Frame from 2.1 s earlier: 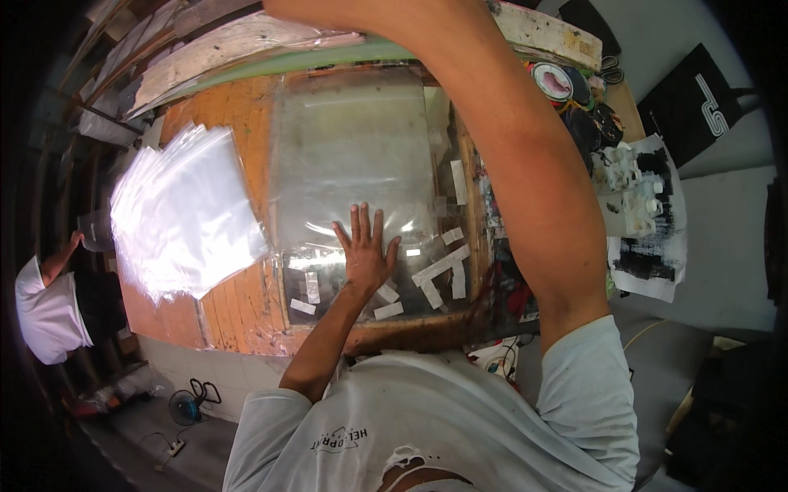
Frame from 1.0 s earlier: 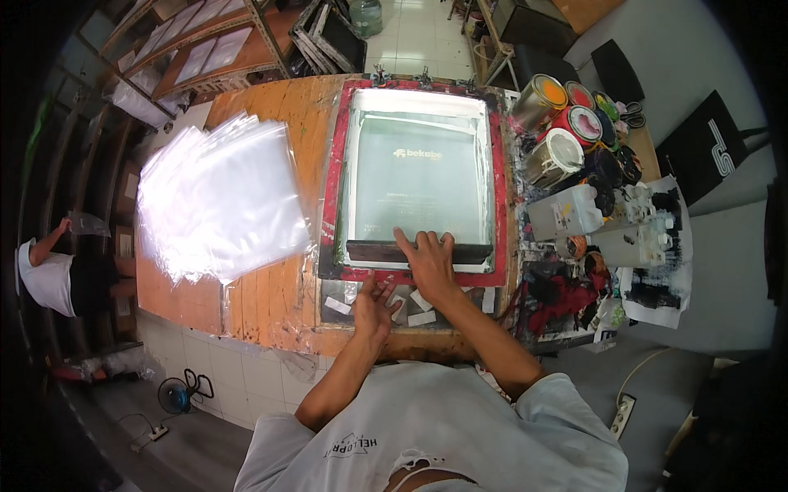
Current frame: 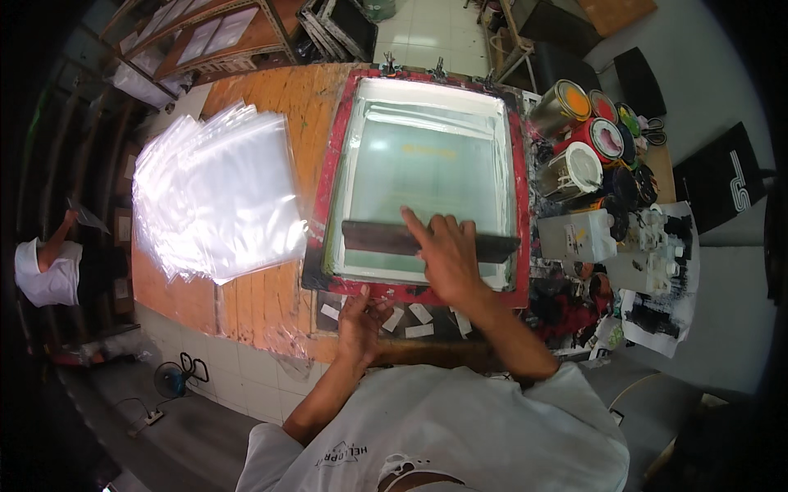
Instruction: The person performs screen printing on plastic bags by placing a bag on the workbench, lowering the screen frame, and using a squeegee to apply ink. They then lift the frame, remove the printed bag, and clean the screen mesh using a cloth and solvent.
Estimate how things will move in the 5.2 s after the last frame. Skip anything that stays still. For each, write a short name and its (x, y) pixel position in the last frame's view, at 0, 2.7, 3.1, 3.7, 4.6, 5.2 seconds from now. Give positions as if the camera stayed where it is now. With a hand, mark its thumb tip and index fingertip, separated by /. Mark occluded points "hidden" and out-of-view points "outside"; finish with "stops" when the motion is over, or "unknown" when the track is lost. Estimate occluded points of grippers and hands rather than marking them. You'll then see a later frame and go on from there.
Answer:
red screen printing frame: (422, 184) hidden hidden (446, 166) (420, 181) (425, 186)
dark squeegee: (428, 241) hidden hidden (446, 223) (430, 180) (422, 260)
left hand: (364, 287)/(370, 294) (445, 242)/(440, 209) (434, 263)/(423, 234) (375, 296)/(368, 261) (378, 297)/(383, 292) (376, 285)/(380, 277)

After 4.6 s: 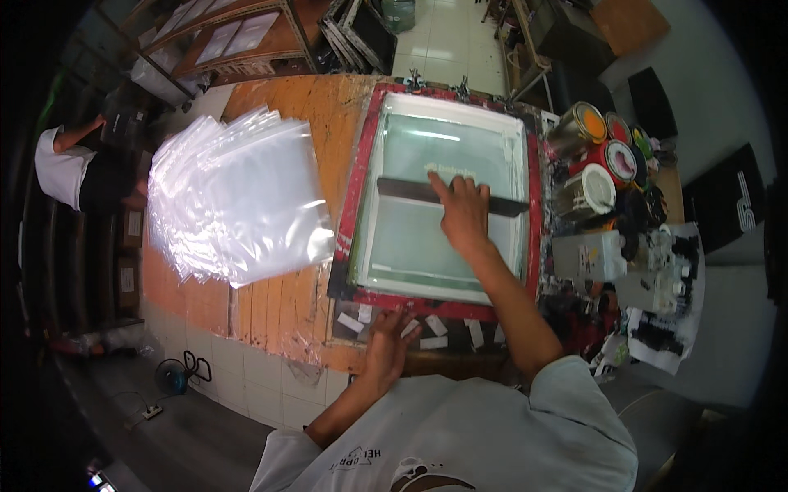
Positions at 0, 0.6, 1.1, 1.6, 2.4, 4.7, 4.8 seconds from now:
dark squeegee: (451, 197) (440, 274) (451, 150) (446, 259) hidden hidden hidden
clear plastic bag: hidden hidden hidden hidden (445, 208) (233, 103) (233, 103)
left hand: (396, 309)/(400, 304) (393, 297)/(396, 289) (390, 303)/(396, 298) (388, 303)/(394, 303) (388, 129)/(383, 119) (480, 274)/(461, 231) (482, 274)/(460, 230)
right hand: (453, 204)/(433, 174) (436, 277)/(421, 250) (449, 149)/(435, 127) (438, 265)/(423, 228) unknown

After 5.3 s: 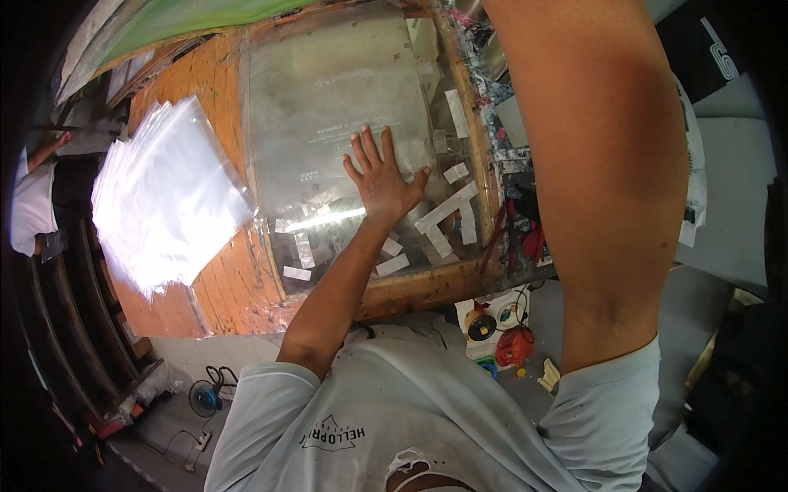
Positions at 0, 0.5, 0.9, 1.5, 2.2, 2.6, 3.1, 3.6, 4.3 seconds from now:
red screen printing frame: hidden (249, 3) outside outside outside outside (348, 104) (348, 103) (340, 103)
dark squeegee: hidden hidden hidden hidden hidden hidden (365, 174) (361, 148) (360, 136)
clear plastic bag: hidden hidden (183, 189) (348, 102) (343, 116) (327, 112) hidden hidden hidden
left hand: (425, 170)/(383, 128) (421, 173)/(379, 128) (239, 198)/(220, 187) (399, 160)/(385, 122) (389, 187)/(371, 159) (385, 184)/(369, 156) (327, 227)/(340, 222) (333, 228)/(343, 225) (332, 236)/(334, 244)

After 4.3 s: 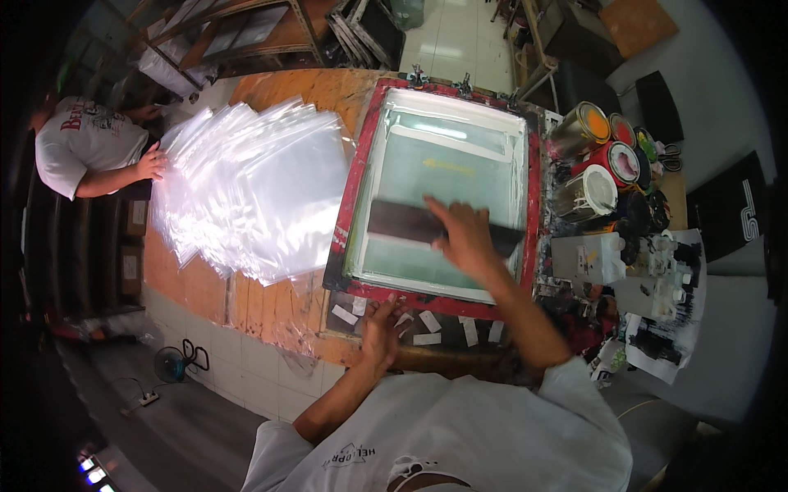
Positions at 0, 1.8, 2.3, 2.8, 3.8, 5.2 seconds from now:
red screen printing frame: (441, 193) hidden hidden (517, 87) (476, 52) (488, 73)
dark squeegee: (446, 228) hidden hidden hidden hidden outside
clear plastic bag: hidden (396, 255) (425, 203) (441, 195) (277, 200) (161, 88)
left hand: (391, 297)/(387, 303) outside (391, 271)/(387, 262) (385, 221)/(377, 213) (207, 196)/(198, 196) (248, 235)/(223, 266)

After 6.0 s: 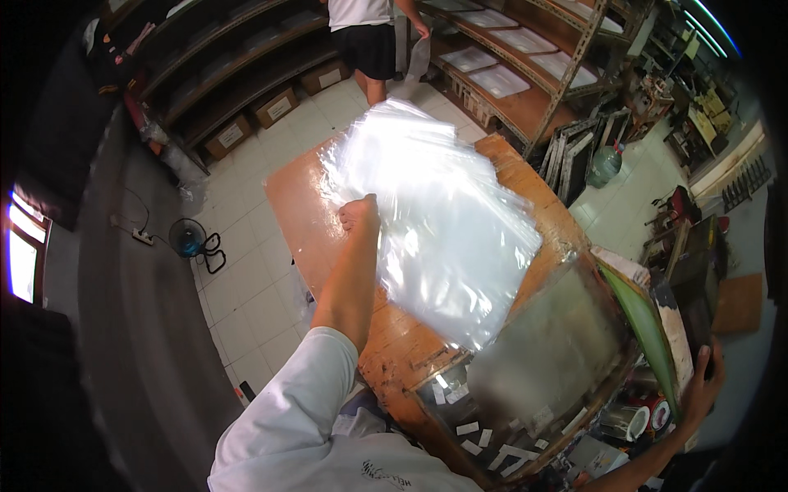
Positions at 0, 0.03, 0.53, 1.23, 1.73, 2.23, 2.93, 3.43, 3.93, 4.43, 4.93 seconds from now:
red screen printing frame: (646, 326) (648, 325) (644, 326) (638, 324) (635, 332) (650, 324) (681, 347) (674, 343) (674, 367) (675, 374) (584, 376)
dark squeegee: (699, 314) (701, 313) (696, 337) (684, 343) (682, 350) (694, 335) hidden hidden hidden hidden (562, 412)
stack of clear plastic bags: (431, 221) (433, 219) (433, 219) (420, 218) (408, 217) (426, 220) stops
clear plastic bag: hidden hidden hidden hidden hidden (446, 262) (495, 305) (556, 354) (549, 352) (554, 355) hidden
left hand: (370, 197)/(347, 214) (378, 197)/(355, 211) (379, 214)/(366, 218) (403, 255)/(366, 230) (374, 220)/(367, 191) (427, 294)/(415, 264) (503, 357)/(509, 333) (545, 400)/(560, 374) (511, 409)/(524, 388) (513, 411)/(525, 391) (491, 414)/(499, 412)
right hand: (708, 349)/(713, 340) (708, 352)/(713, 344) (706, 363)/(710, 355) (695, 369)/(704, 359) (693, 369)/(702, 360) (696, 351)/(707, 349) (723, 316)/(712, 327) (719, 299)/(708, 316) (724, 328)/(711, 327) (717, 322)/(703, 352) (552, 408)/(571, 391)

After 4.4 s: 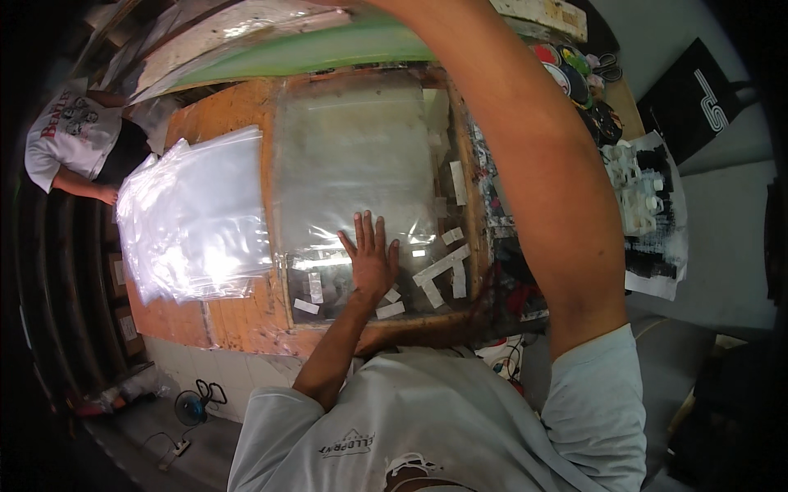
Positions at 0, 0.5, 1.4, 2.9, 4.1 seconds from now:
red screen printing frame: (345, 43) (354, 162) (356, 171) (350, 169) hidden
dark squeegee: hidden (375, 213) (370, 205) (371, 230) hidden
clear plastic bag: (357, 170) hidden hidden hidden (270, 149)
left hand: (394, 243)/(379, 219) (320, 290)/(336, 276) (344, 282)/(349, 277) (341, 280)/(343, 279) (264, 141)/(265, 140)
right hand: outside (364, 221)/(349, 191) (370, 214)/(344, 191) (371, 241)/(339, 211) unknown

